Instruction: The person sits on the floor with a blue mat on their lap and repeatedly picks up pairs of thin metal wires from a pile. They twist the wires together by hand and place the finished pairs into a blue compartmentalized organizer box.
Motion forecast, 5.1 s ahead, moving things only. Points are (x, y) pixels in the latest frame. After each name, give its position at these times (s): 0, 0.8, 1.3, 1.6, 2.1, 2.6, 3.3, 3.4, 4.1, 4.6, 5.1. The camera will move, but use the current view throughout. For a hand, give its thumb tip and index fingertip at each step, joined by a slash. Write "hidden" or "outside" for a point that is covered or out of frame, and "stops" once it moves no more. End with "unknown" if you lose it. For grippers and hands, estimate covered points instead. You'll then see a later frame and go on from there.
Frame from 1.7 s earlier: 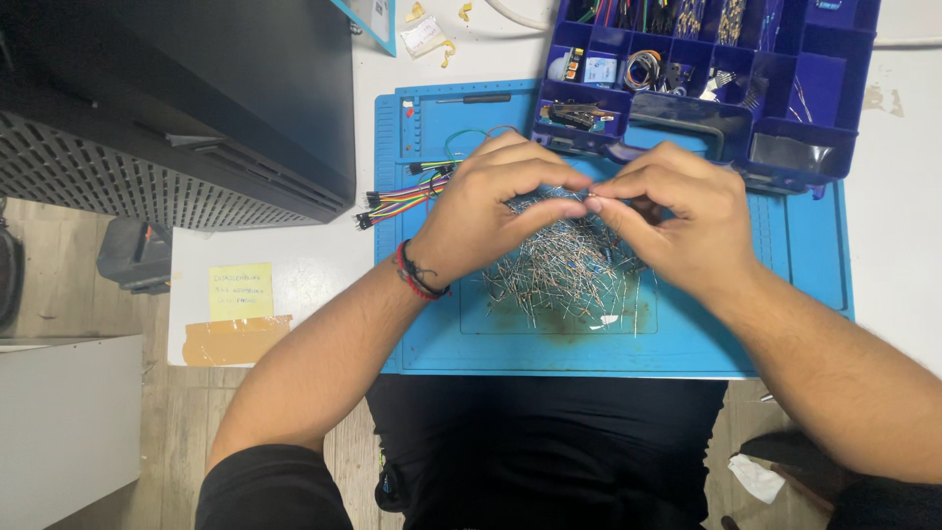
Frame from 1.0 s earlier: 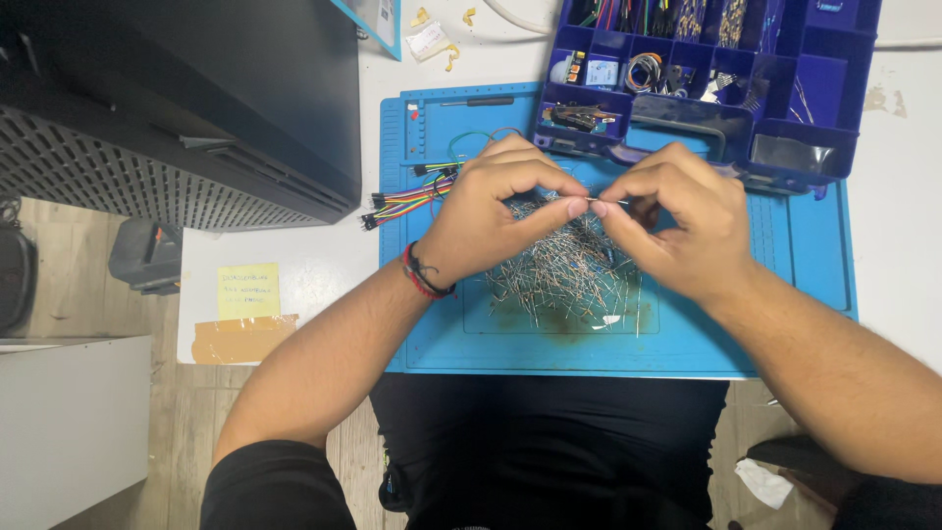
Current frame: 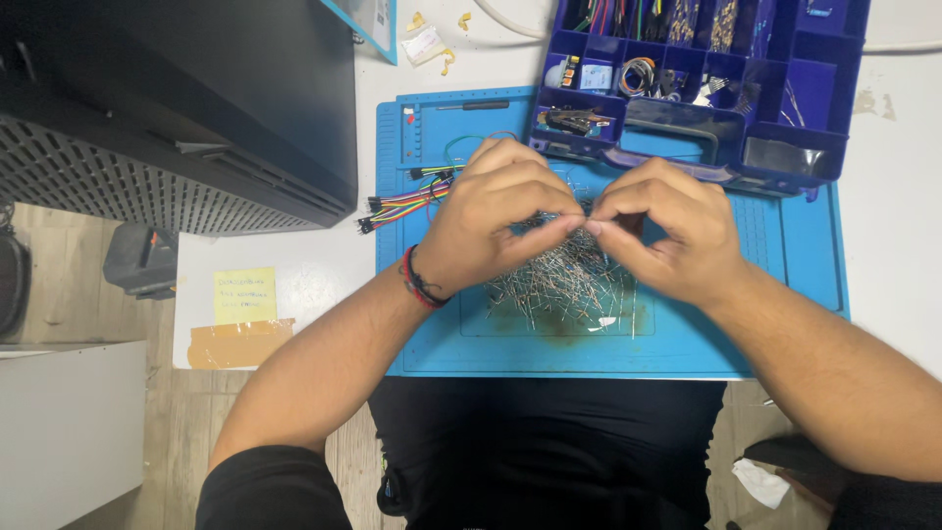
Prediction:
left hand: (579, 215)/(579, 215) (513, 156)/(529, 177) (438, 142)/(470, 174) (376, 162)/(443, 181) (364, 200)/(442, 213) (501, 256)/(512, 231) (541, 230)/(544, 216) (554, 238)/(544, 219) (560, 204)/(567, 204) stops
right hand: (587, 214)/(594, 218) outside (615, 154)/(623, 138) (599, 182)/(667, 174) (571, 229)/(570, 205) (561, 259)/(563, 218) (575, 219)/(572, 209) (577, 221)/(575, 211) (573, 213)/(584, 194) (581, 207)/(587, 201) (583, 205)/(588, 203)

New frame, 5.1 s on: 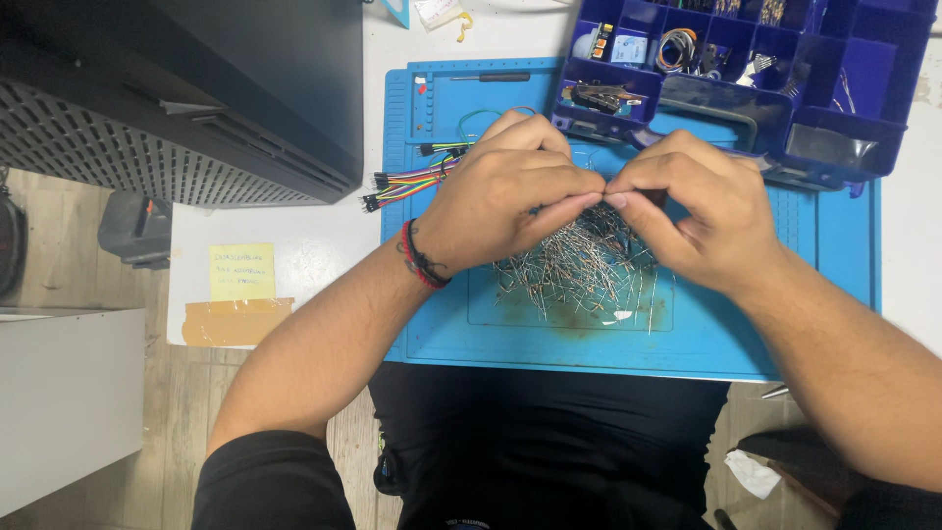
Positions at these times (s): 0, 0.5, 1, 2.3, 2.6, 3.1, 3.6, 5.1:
left hand: (594, 194)/(600, 195) (600, 193)/(604, 193) (593, 169)/(600, 175) (600, 213)/(554, 221) (586, 212)/(548, 209) (569, 227)/(568, 221) (599, 197)/(598, 199) (602, 195)/(602, 195)
right hand: (612, 190)/(617, 188) (629, 186)/(630, 191) (595, 211)/(629, 176) (840, 5)/(850, 40) outside/(905, 57) (659, 147)/(679, 156) (589, 224)/(623, 193) (612, 199)/(627, 193)

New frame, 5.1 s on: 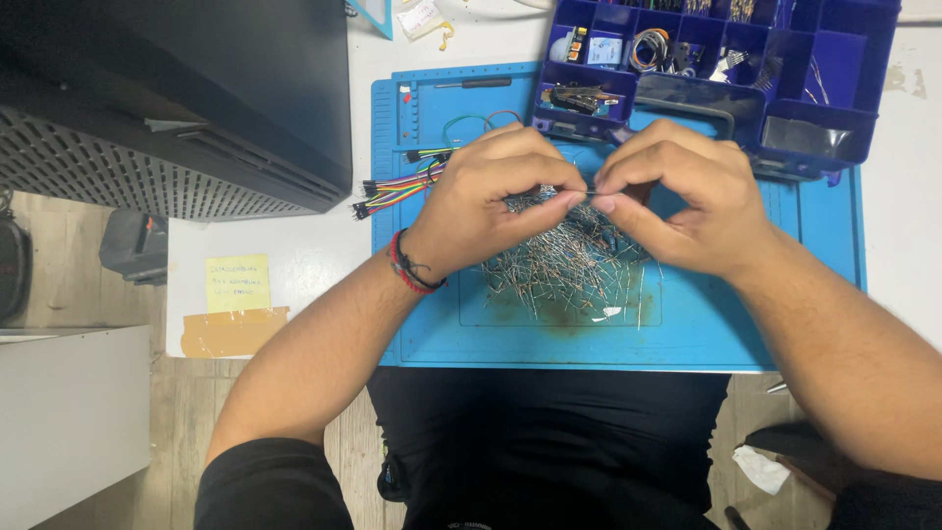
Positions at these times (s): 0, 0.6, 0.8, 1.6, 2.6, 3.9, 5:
right hand: (592, 198)/(607, 192) (606, 186)/(616, 187) (611, 181)/(620, 187) (612, 179)/(619, 191) (592, 179)/(614, 189) (606, 176)/(603, 175) (593, 178)/(599, 179)

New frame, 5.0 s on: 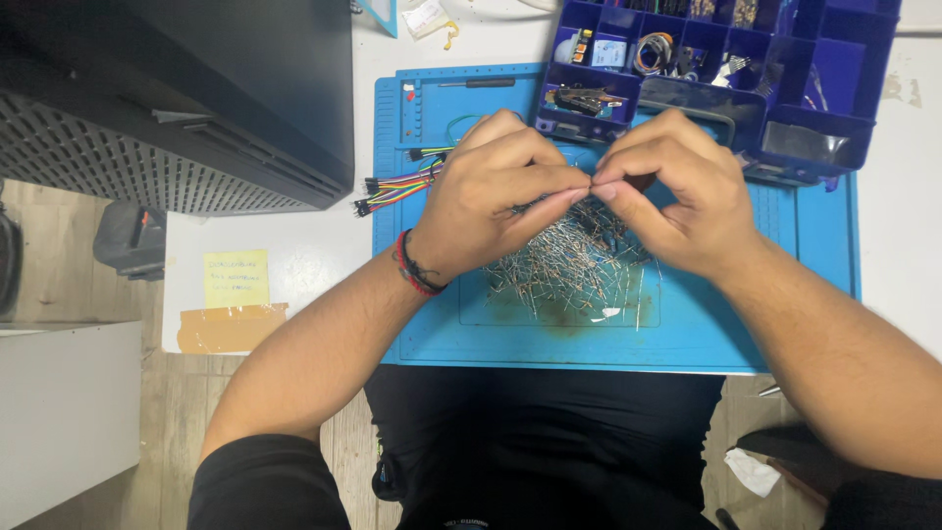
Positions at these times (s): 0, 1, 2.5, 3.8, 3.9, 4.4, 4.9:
left hand: (583, 190)/(586, 187) (572, 169)/(570, 166) (554, 192)/(550, 198) (568, 173)/(563, 172) (564, 166)/(558, 166) (580, 178)/(578, 174) (570, 173)/(569, 177)
right hand: (595, 179)/(600, 179) outside (571, 235)/(592, 177) (594, 163)/(619, 152) (602, 151)/(625, 145) (593, 172)/(614, 146) (593, 170)/(628, 135)

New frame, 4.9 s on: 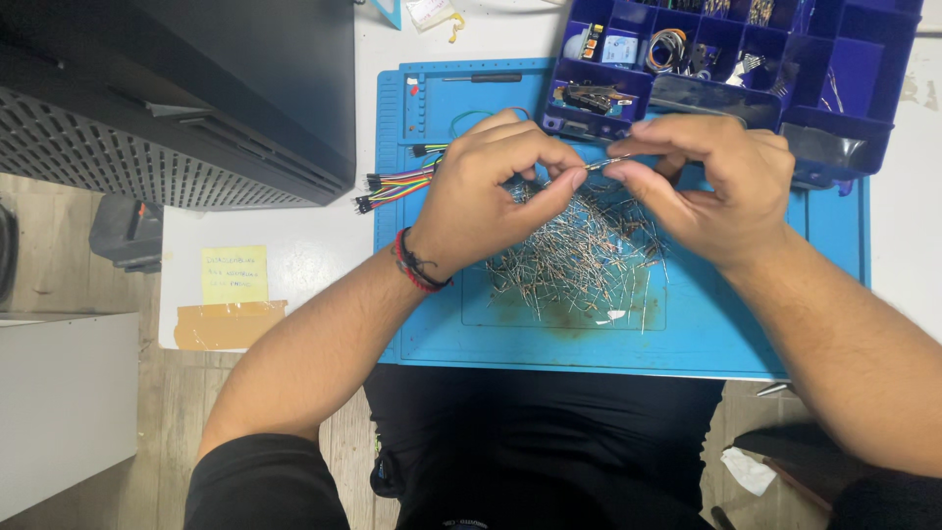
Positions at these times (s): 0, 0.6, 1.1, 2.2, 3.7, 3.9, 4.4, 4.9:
thin wire-lead resistor: (603, 163) (625, 153) (608, 168) (603, 166) (597, 181) (597, 184) (593, 178) (595, 170)
thin wire-lead resistor: (587, 168) (587, 145) (588, 168) (572, 132) (575, 133) (574, 135) (571, 124) (570, 125)
left hand: (582, 174)/(580, 177) (576, 159)/(579, 155) (587, 173)/(581, 176) (566, 158)/(557, 132) (585, 184)/(587, 181) (586, 184)/(584, 182) (590, 184)/(592, 168) (581, 177)/(589, 173)
right hand: (604, 171)/(642, 135) (627, 148)/(666, 125) (597, 180)/(640, 155) (618, 148)/(624, 158) (611, 171)/(613, 169) (613, 176)/(613, 171) (607, 169)/(609, 167) (602, 165)/(609, 163)

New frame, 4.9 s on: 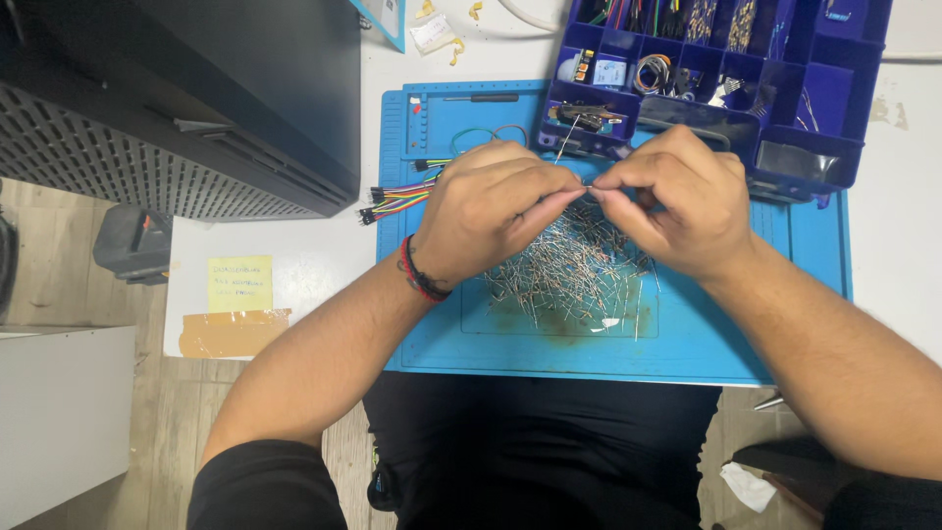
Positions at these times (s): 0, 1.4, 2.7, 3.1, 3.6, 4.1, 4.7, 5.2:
thin wire-lead resistor: (564, 144) (589, 181) (590, 196) (591, 193) (589, 187) (588, 184) (592, 181) hidden
right hand: (594, 181)/(601, 180) (593, 171)/(604, 168) (591, 190)/(600, 191) (590, 190)/(599, 189) (598, 174)/(598, 176) (592, 178)/(595, 180) (608, 169)/(611, 172) outside

